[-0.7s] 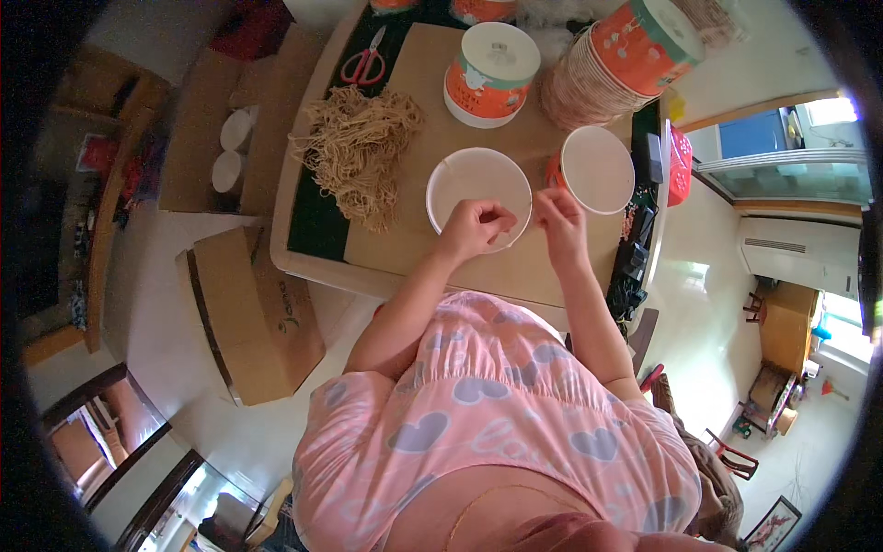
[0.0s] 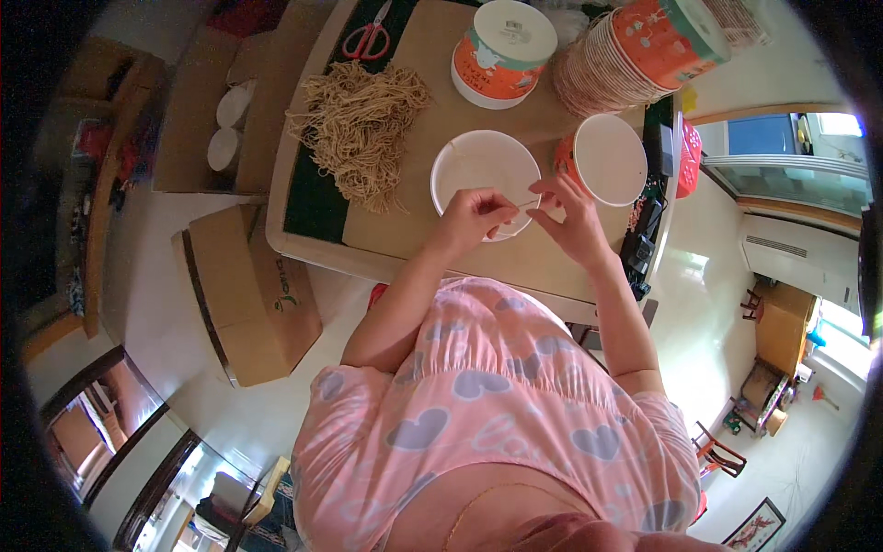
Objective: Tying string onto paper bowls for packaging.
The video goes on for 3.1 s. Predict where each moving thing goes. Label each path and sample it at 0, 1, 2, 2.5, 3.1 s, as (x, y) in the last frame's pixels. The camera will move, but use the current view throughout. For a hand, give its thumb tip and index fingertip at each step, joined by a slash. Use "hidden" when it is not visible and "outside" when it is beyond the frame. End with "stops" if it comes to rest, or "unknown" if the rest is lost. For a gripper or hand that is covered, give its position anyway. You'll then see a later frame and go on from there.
white paper bowl: (486, 181) (490, 185) (492, 189) (490, 180) (504, 175)
left hand: (514, 213)/(513, 215) (469, 198)/(469, 177) (511, 216)/(513, 212) stops

